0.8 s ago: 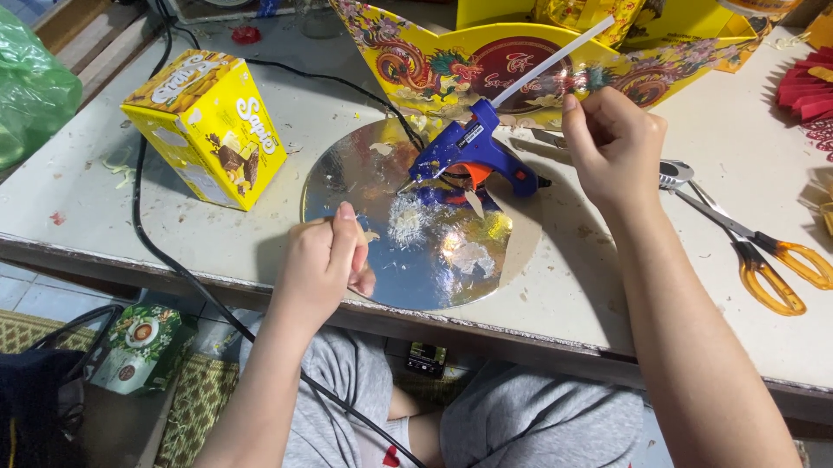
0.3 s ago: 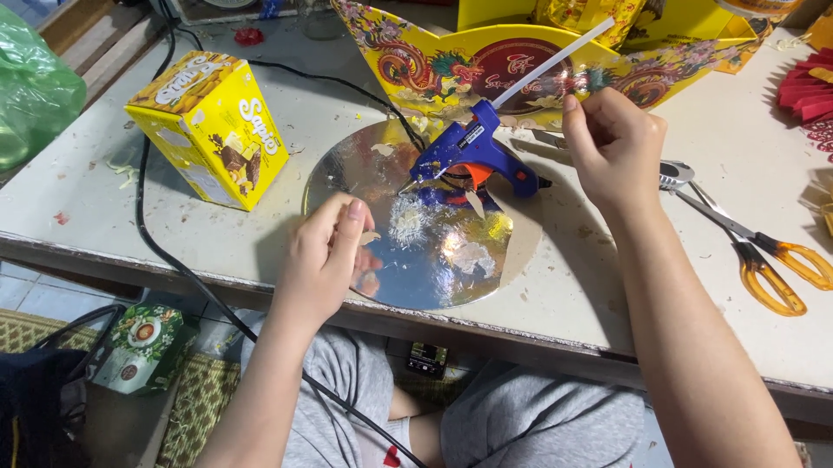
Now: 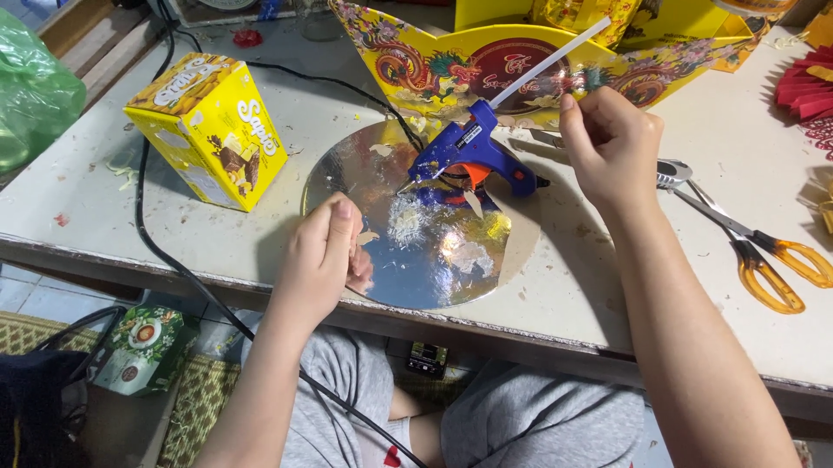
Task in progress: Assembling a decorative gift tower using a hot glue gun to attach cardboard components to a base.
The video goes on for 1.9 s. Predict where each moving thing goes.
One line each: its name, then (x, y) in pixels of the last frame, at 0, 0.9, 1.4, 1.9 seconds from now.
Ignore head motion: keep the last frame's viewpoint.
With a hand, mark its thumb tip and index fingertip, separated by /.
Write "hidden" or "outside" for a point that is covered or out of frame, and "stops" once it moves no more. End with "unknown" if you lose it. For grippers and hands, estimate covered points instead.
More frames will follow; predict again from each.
left hand: (345, 201)/(356, 238) (360, 222)/(357, 217) (378, 225)/(375, 239) (378, 229)/(359, 260)

